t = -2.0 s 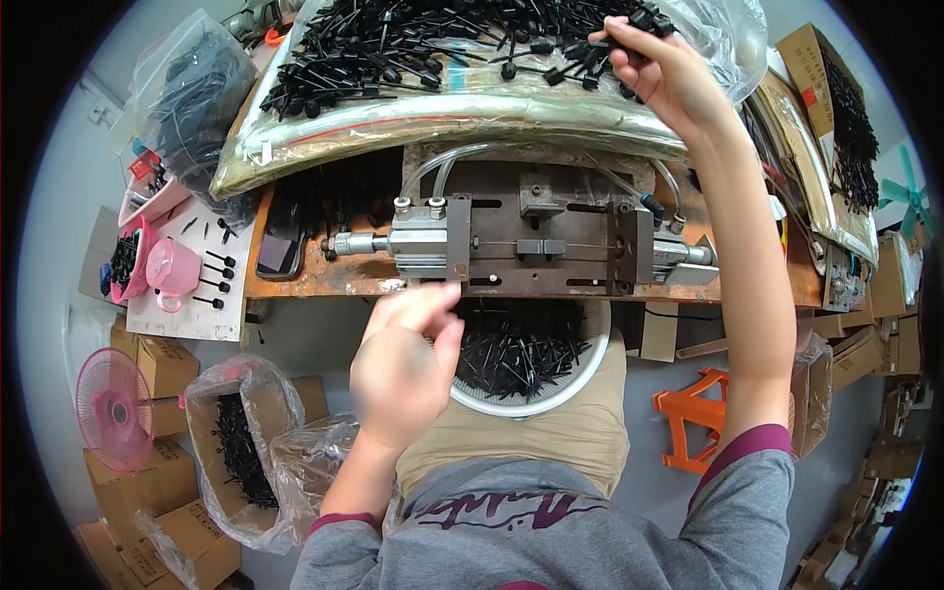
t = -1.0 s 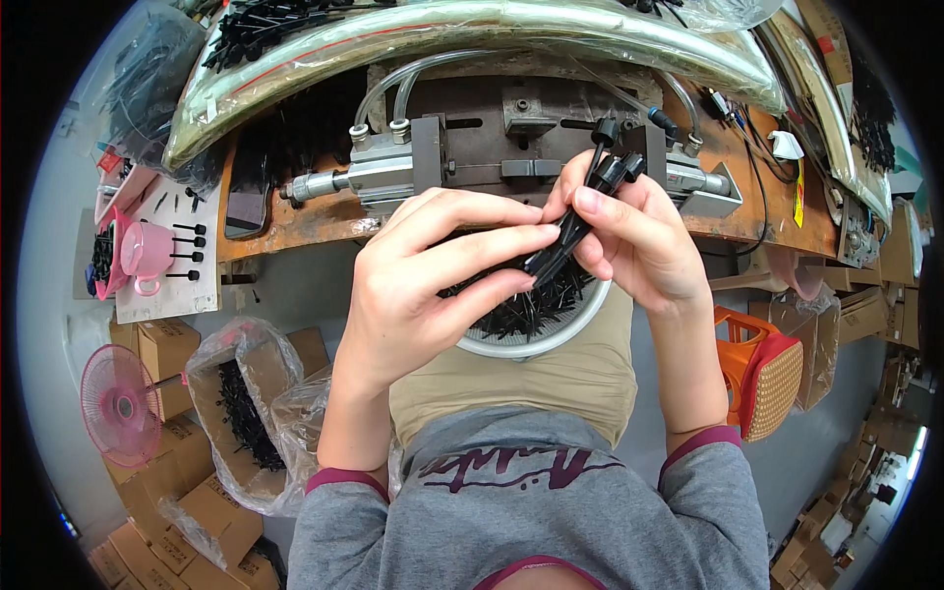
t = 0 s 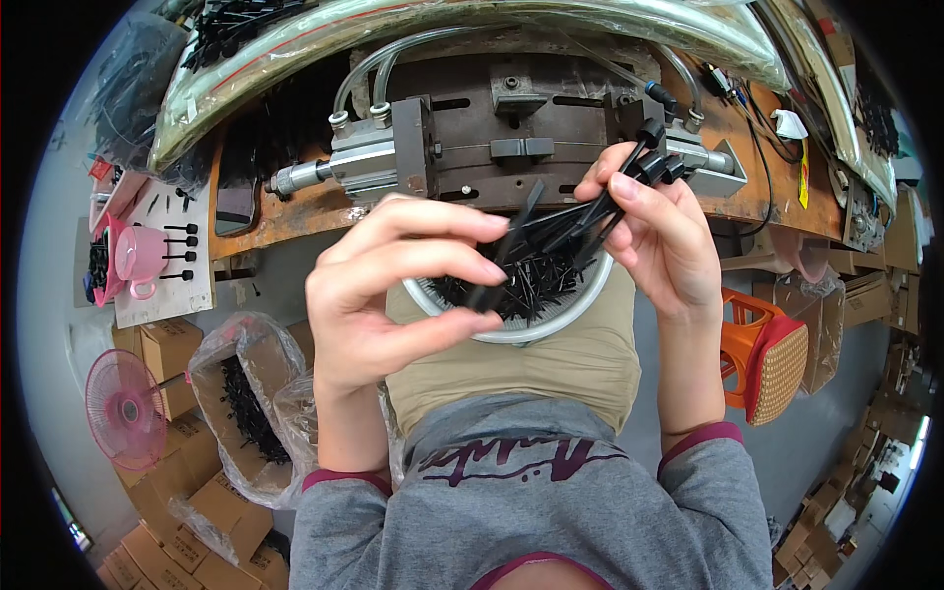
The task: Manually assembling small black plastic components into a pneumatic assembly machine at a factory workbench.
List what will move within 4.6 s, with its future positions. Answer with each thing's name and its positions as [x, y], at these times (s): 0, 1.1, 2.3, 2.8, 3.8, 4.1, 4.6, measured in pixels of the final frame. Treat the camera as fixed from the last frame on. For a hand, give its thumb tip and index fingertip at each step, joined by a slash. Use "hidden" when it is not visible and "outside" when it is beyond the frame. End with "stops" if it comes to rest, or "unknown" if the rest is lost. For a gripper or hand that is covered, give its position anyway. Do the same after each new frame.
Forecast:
bunch of black plastic applicator wands: [608, 204] [588, 217] [639, 205] [624, 224] [612, 244] [606, 246] [593, 192]
black plastic applicator wand: [504, 254] [439, 317] [525, 248] [461, 258] [450, 293] [423, 280] [554, 391]
black plastic applicator wand: hidden [554, 280] [521, 139] [523, 150] hidden hidden hidden
left hand: [482, 319]/[479, 265] [550, 352]/[550, 270] [532, 219]/[521, 198] [546, 264]/[541, 182] [535, 337]/[535, 252] [521, 297]/[506, 199] [579, 302]/[605, 271]
right hand: [625, 174]/[601, 168] [555, 259]/[564, 212] [695, 203]/[675, 179] [684, 204]/[659, 190] [670, 219]/[647, 207] [665, 218]/[641, 206] [621, 201]/[616, 175]

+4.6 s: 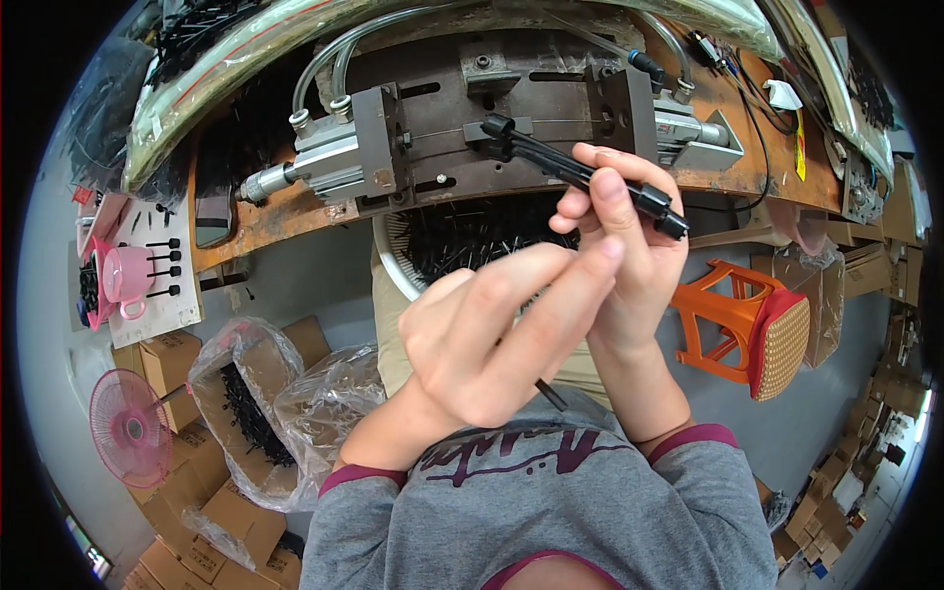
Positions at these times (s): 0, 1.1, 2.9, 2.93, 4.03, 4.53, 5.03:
bunch of black plastic applicator wands: [578, 173] [525, 167] [614, 189] [616, 192] [599, 202] [658, 157] [632, 177]
black plastic applicator wand: [546, 391] [560, 322] [431, 249] [437, 251] [468, 370] [498, 274] [470, 264]
black plastic applicator wand: hidden [547, 149] [501, 136] [501, 136] hidden hidden hidden
black plastic applicator wand: hidden hidden hidden hidden [580, 240] [496, 140] [497, 119]
left hand: [570, 292]/[595, 260] [560, 242]/[565, 209] [511, 212]/[518, 173] [512, 218]/[523, 177] [566, 323]/[556, 253] [500, 227]/[505, 198] [504, 205]/[501, 185]
right hand: [610, 180]/[603, 152] [584, 164]/[561, 147] [686, 178]/[669, 158] [682, 178]/[664, 159] [565, 247]/[573, 214] [690, 183]/[694, 153] [696, 178]/[677, 152]

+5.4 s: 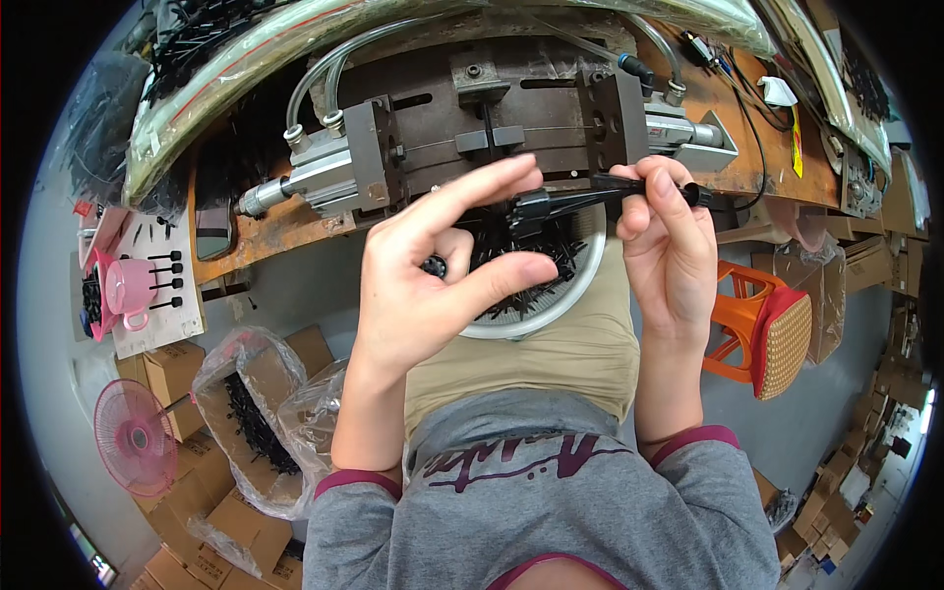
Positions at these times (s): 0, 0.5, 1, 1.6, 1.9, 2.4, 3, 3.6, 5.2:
bunch of black plastic applicator wands: [605, 195] [576, 192] [607, 146] [592, 195] [578, 204] [568, 242] hidden hidden hidden
black plastic applicator wand: [434, 267] [544, 395] [472, 294] [451, 278] [441, 271] [434, 300] [500, 273] [500, 278] hidden
black plastic applicator wand: hidden hidden [487, 155] [489, 128] [489, 146] hidden hidden hidden hidden
black plastic applicator wand: hidden hidden hidden hidden hidden hidden [488, 157] [491, 146] [489, 131]
black plastic applicator wand: hidden hidden hidden hidden hidden hidden [499, 156] [499, 151] [594, 150]
left hand: [529, 256]/[511, 159] [601, 318]/[596, 265] [495, 244]/[501, 213] [493, 216]/[500, 189] [524, 266]/[525, 183] [522, 319]/[535, 245] [492, 226]/[497, 201] [506, 215]/[498, 193] [500, 218]/[497, 191]
right hand: [664, 175]/[641, 154] [546, 206]/[577, 186] [639, 177]/[655, 155] [670, 167]/[650, 144] [660, 166]/[636, 143] [642, 172]/[611, 143] [633, 183]/[617, 159] [529, 184]/[521, 162] [605, 192]/[597, 155]

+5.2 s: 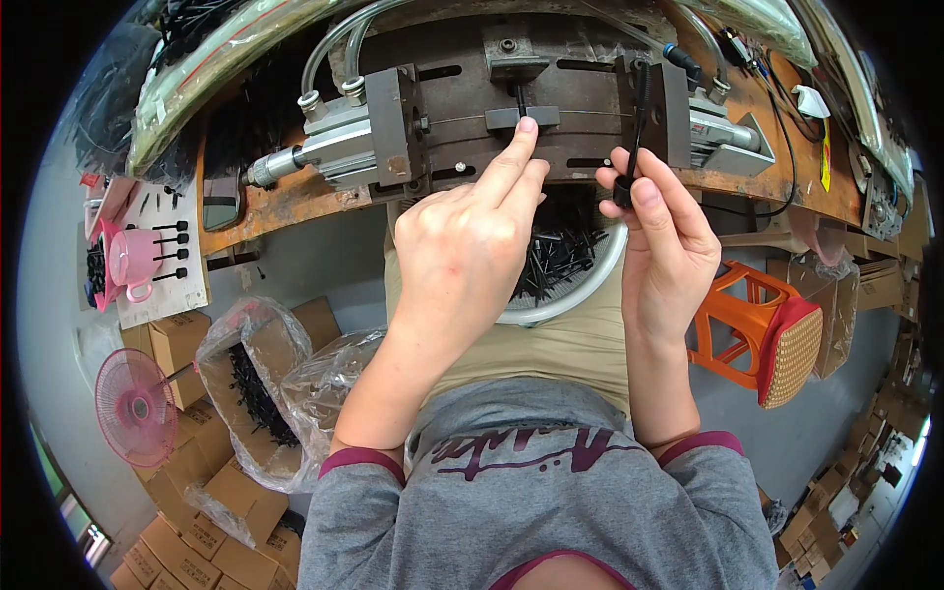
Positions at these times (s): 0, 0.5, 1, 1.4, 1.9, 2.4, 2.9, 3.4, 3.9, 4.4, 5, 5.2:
black plastic applicator wand: hidden hidden [561, 300] [526, 262] [616, 233] [572, 259] [552, 274] [602, 212] [523, 111] [521, 106] [532, 161] hidden
black plastic applicator wand: [522, 109] [522, 109] [524, 133] hidden hidden hidden hidden hidden hidden hidden hidden hidden
black plastic applicator wand: [634, 140] [612, 137] [589, 135] [524, 131] [521, 109] [527, 152] hidden hidden hidden hidden hidden hidden
left hand: [527, 202]/[526, 173] [528, 199]/[532, 170] [578, 230]/[574, 188] [536, 217]/[534, 188] [537, 202]/[528, 173] [555, 205]/[512, 247] [544, 200]/[499, 252] [550, 289]/[578, 230] [533, 206]/[530, 177] [539, 204]/[532, 177] [524, 283]/[531, 225] [516, 300]/[527, 255]

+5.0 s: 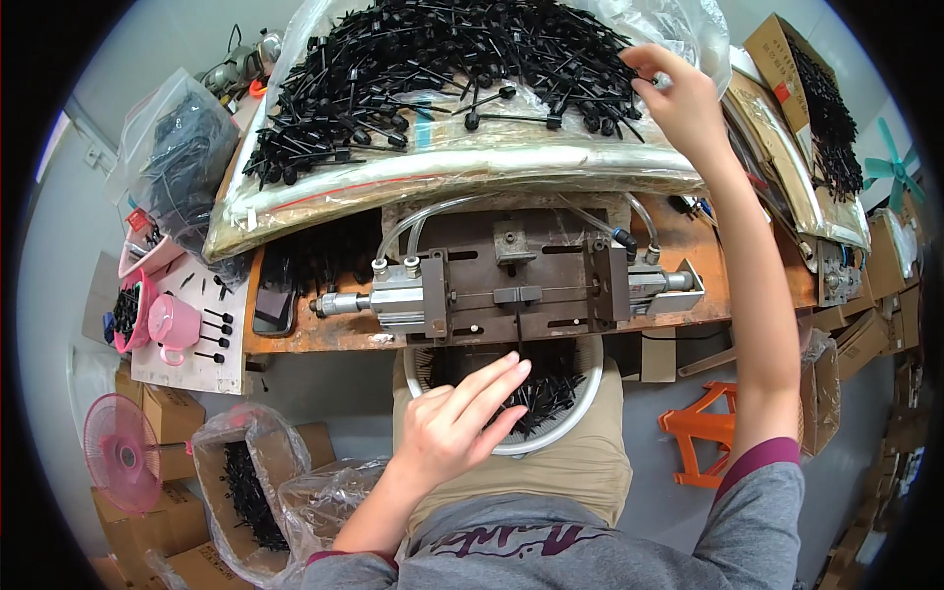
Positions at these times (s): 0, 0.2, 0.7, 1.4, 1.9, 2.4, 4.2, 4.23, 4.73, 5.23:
bunch of black plastic applicator wands: hidden hidden [532, 104] [503, 99] [584, 37] [565, 124] [561, 323] [561, 324] [561, 337] [566, 344]
black plastic applicator wand: hidden hidden hidden hidden hidden hidden [408, 346] [417, 354] [430, 436] [444, 478]
left hand: [514, 409]/[518, 368] [508, 423]/[515, 388] [515, 430]/[526, 401] [516, 428]/[526, 402] [502, 422]/[509, 393] [492, 375]/[465, 325] [475, 381]/[455, 310] [490, 393]/[473, 317] [521, 439]/[522, 389] [521, 441]/[521, 414]
right hand: [641, 87]/[619, 52] [620, 95]/[553, 57] [557, 124]/[526, 74] [517, 105]/[497, 74] [568, 34]/[571, 37] [600, 96]/[583, 93] [582, 289]/[565, 286] [582, 289]/[565, 286] [573, 306]/[556, 306] [569, 328]/[548, 325]

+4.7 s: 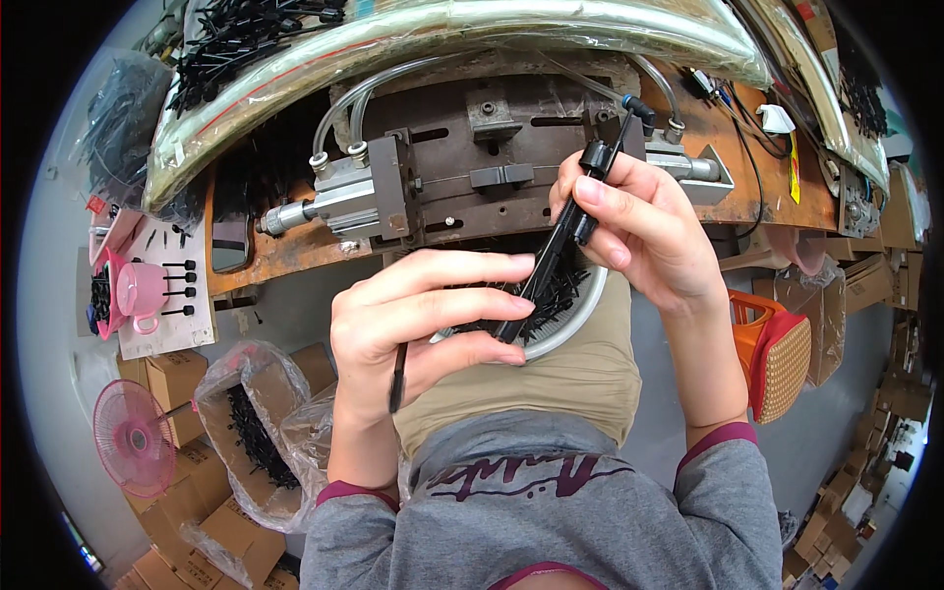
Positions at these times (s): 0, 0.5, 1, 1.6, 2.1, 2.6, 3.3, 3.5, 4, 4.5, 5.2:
bunch of black plastic applicator wands: [568, 229] [574, 237] [584, 241] [674, 202] [646, 241] [600, 249] [611, 242] [610, 242] [604, 241] [609, 232] [597, 246]
black plastic applicator wand: [398, 372] [419, 425] [414, 432] [531, 293] [535, 272] [525, 387] [466, 445] [467, 445] [472, 437] [529, 287] [508, 359]
black plastic applicator wand: hidden [527, 320] [524, 326] [502, 176] [501, 166] [504, 192] hidden hidden hidden hidden hidden
black plastic applicator wand: hidden hidden hidden hidden hidden hidden [569, 299] [569, 299] [563, 293] [501, 174] [503, 191]
left hand: [517, 366]/[516, 301] [517, 370]/[516, 335] [508, 390]/[511, 341] [519, 257]/[508, 230] [522, 246]/[509, 225] [568, 319]/[564, 277] [532, 385]/[534, 345] [535, 385]/[534, 346] [533, 372]/[540, 340] [509, 262]/[505, 238] [550, 314]/[545, 267]
right hand: [584, 185]/[559, 186] [579, 215]/[549, 212] [574, 237]/[550, 227] [668, 202]/[660, 180] [633, 231]/[632, 204] [582, 285]/[581, 239] [605, 233]/[582, 242] [598, 235]/[580, 245] [588, 237]/[571, 247] [592, 231]/[580, 217] [574, 246]/[570, 251]

